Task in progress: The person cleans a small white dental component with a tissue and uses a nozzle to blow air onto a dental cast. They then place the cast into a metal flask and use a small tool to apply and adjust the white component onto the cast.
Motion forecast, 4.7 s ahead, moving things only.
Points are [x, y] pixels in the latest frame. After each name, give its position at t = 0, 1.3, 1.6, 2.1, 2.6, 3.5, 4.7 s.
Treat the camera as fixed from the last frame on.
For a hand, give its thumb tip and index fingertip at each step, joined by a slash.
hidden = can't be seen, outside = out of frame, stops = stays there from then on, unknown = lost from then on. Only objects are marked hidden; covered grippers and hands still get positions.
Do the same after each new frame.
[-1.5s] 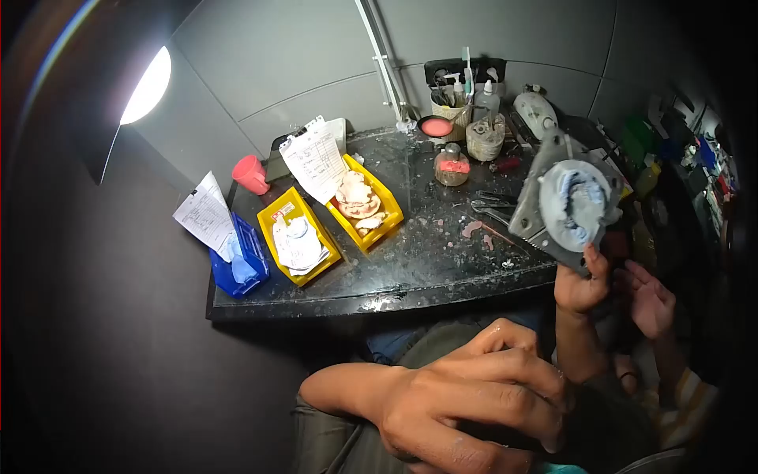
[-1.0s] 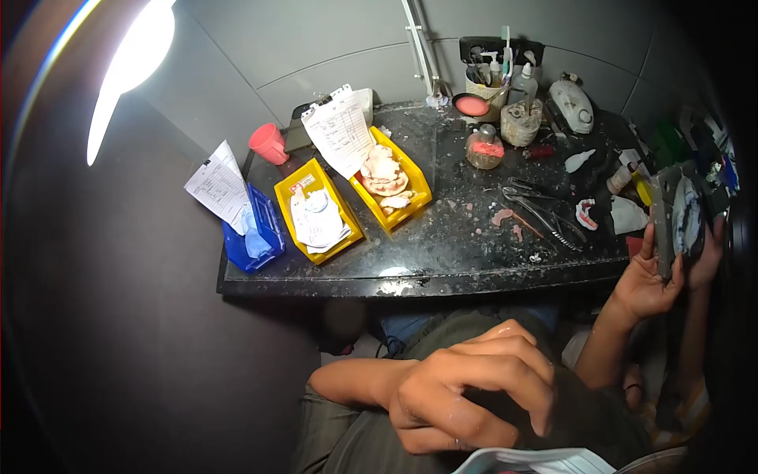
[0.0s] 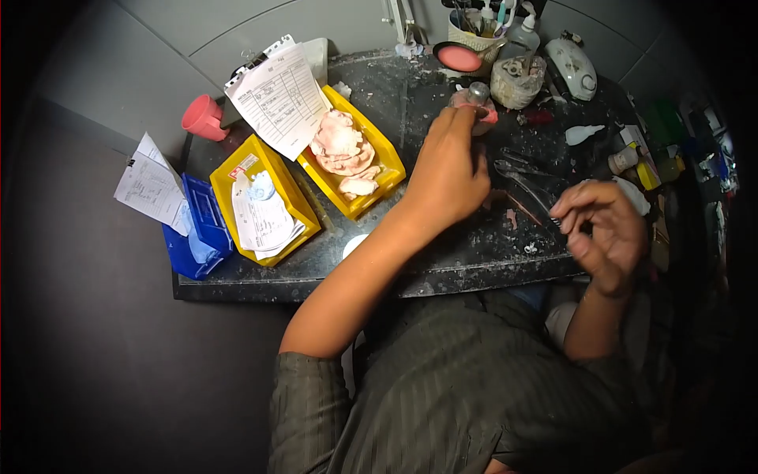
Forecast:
larger pink wax scrap: [495, 197] [495, 197] [495, 197] [495, 197] [495, 197] [499, 196] [476, 144]
left hand: [479, 154]/[483, 122] [453, 133]/[449, 109] [449, 139]/[447, 110] [442, 142]/[439, 113] [438, 140]/[436, 112] [446, 144]/[442, 125] [477, 148]/[484, 136]
right hand: [575, 244]/[575, 201] [569, 433]/[526, 438] [541, 400]/[509, 413] [531, 335]/[510, 341] [524, 331]/[509, 307] [509, 198]/[516, 188] [519, 237]/[520, 211]

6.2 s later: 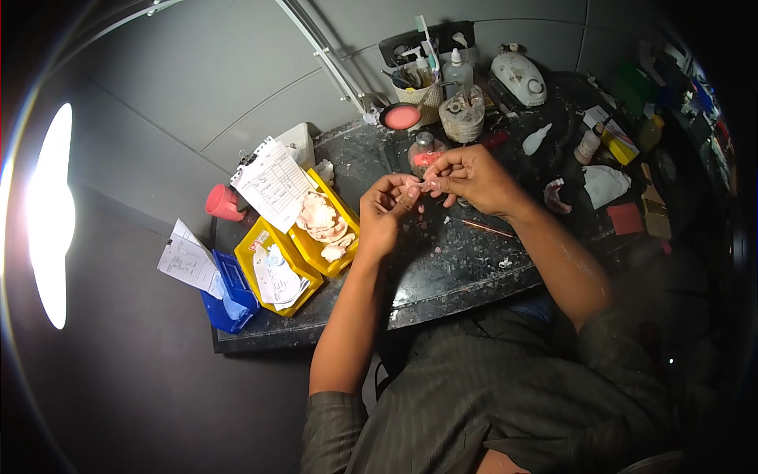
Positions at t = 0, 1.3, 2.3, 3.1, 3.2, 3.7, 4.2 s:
right hand: [431, 183]/[426, 178] [425, 190]/[421, 187] [414, 189]/[413, 190] [414, 191]/[421, 202] [416, 187]/[419, 197] [423, 180]/[412, 178] [429, 173]/[416, 174]

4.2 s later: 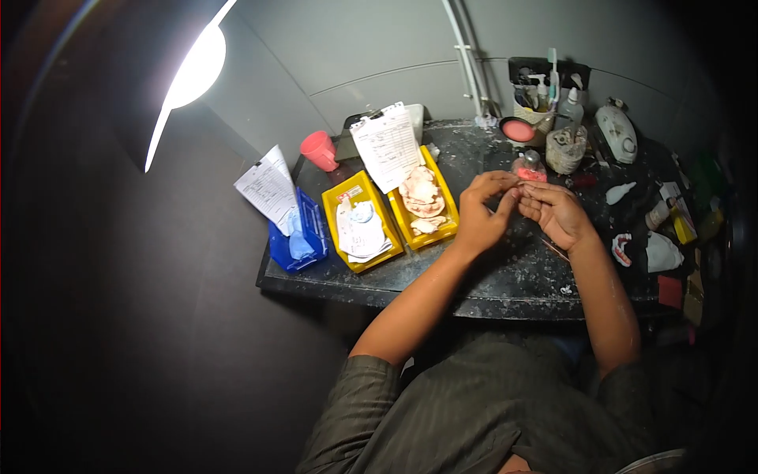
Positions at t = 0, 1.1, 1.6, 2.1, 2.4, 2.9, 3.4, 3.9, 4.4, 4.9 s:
larger pink wax scrap: [520, 185] [511, 190] [506, 190] [508, 186] [510, 190] [535, 187] [521, 190] [519, 186] [513, 182] [512, 183]
left hand: [513, 193]/[515, 184] [508, 188]/[507, 188] [505, 186]/[503, 189] [477, 194]/[475, 188] [480, 195]/[481, 189] [502, 190]/[497, 165] [516, 200]/[513, 189] [514, 193]/[512, 184] [506, 189]/[504, 181] [504, 188]/[505, 183]
right hand: [531, 187]/[519, 184] [517, 190]/[512, 187] [512, 185]/[507, 188] [507, 184]/[504, 178] [512, 184]/[508, 180] [535, 178]/[532, 173] [527, 186]/[521, 186] [524, 189]/[519, 174] [522, 188]/[523, 159] [519, 187]/[520, 177]

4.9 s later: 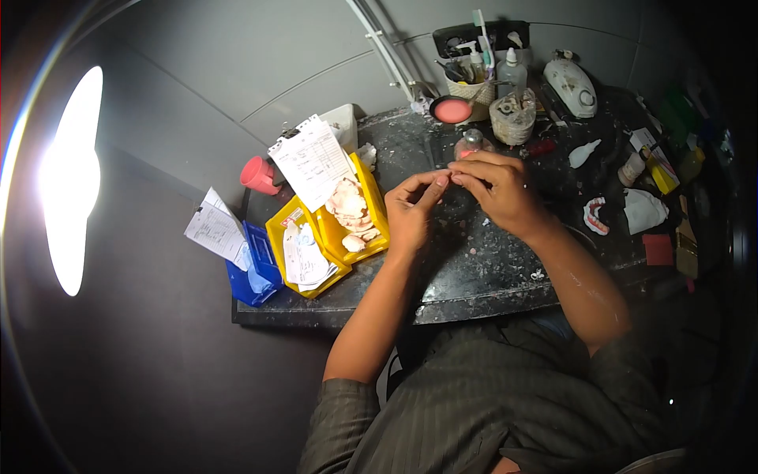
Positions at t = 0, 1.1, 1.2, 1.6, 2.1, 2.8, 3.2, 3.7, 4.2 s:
larger pink wax scrap: [450, 173] [465, 175] [465, 176] [460, 174] [439, 180] hidden hidden hidden hidden
pale pink dental cast: [348, 199] [348, 199] [348, 199] [348, 199] [348, 199] [348, 199] [337, 188] [339, 141] [342, 184]
left hand: [443, 181]/[445, 173] [459, 194]/[464, 171] [460, 196]/[465, 171] [445, 190]/[448, 177] [438, 190]/[440, 176] [452, 183]/[432, 152] [459, 186]/[442, 164] [446, 188]/[427, 162] [461, 190]/[445, 160]
right hand: [458, 177]/[456, 166] [474, 165]/[464, 158] [470, 164]/[464, 157] [461, 168]/[454, 162] [448, 181]/[442, 180] [379, 172]/[353, 150] [338, 178]/[330, 172] [334, 156]/[324, 143] [337, 190]/[318, 190]

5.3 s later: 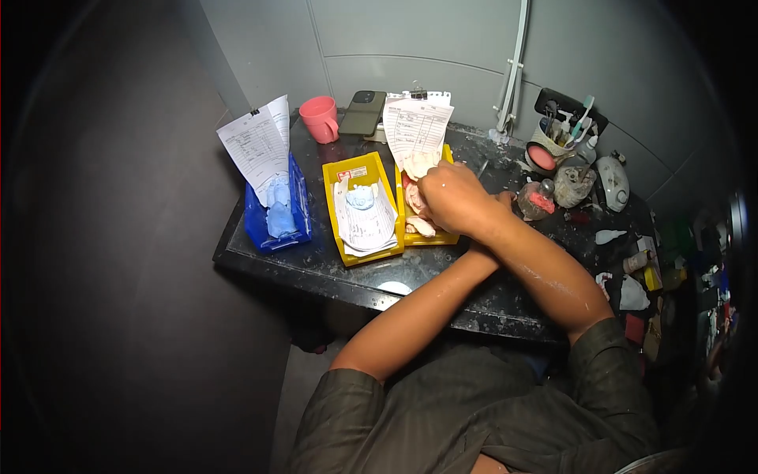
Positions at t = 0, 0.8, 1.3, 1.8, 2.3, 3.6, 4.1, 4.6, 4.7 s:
pink dental cast with round base: [416, 197] [452, 215] [520, 205] [541, 221] [546, 225] [553, 223] [556, 225] [569, 226] [571, 228]
left hand: [528, 225]/[510, 194] [527, 223]/[526, 211] [502, 179]/[532, 189] [531, 197]/[549, 198] [554, 218]/[546, 197] [542, 217]/[540, 208] [547, 227]/[542, 210] [520, 222]/[525, 199] [465, 186]/[459, 180]
right hand: [427, 210]/[432, 196] [480, 221]/[474, 212] [549, 216]/[546, 209] [564, 234]/[571, 221] [570, 233]/[576, 222] [556, 249]/[569, 210] [562, 246]/[571, 211] [575, 246]/[586, 210] [577, 250]/[591, 213]

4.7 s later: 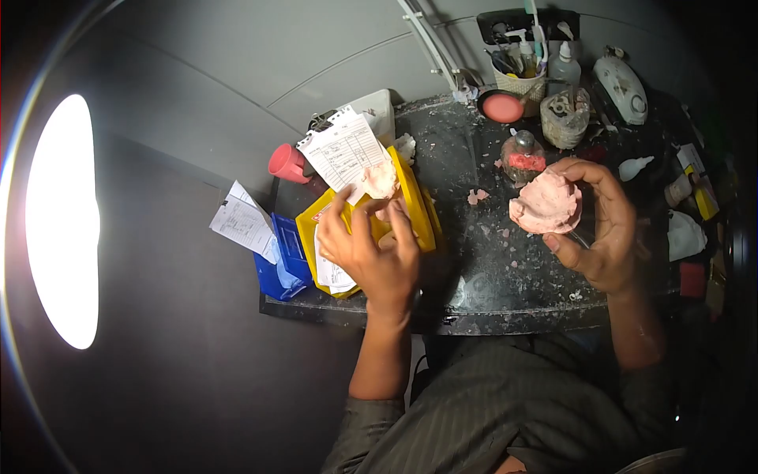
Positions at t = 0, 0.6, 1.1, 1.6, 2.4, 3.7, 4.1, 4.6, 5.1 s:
pale pink dental cast: [379, 180] [379, 180] [374, 184] [369, 188] [396, 249] [387, 234] [388, 220] stops
pink dental cast with round base: [546, 204] [575, 212] [605, 210] [600, 202] [589, 197] [581, 195] [573, 196] [504, 221] [370, 198]
left hand: [391, 207]/[380, 205] [373, 205]/[358, 202] [383, 207]/[364, 201] [364, 195]/[347, 191] [403, 256]/[390, 212] [382, 224]/[375, 206] [339, 208]/[335, 200] [407, 306]/[397, 301] [430, 294]/[417, 290]
right hand: [552, 240]/[566, 176] [568, 248]/[599, 189] [589, 244]/[620, 189] [588, 241]/[615, 177] [582, 228]/[606, 174] [575, 228]/[599, 177] [563, 228]/[592, 174] [504, 248]/[508, 190] [384, 219]/[362, 181]

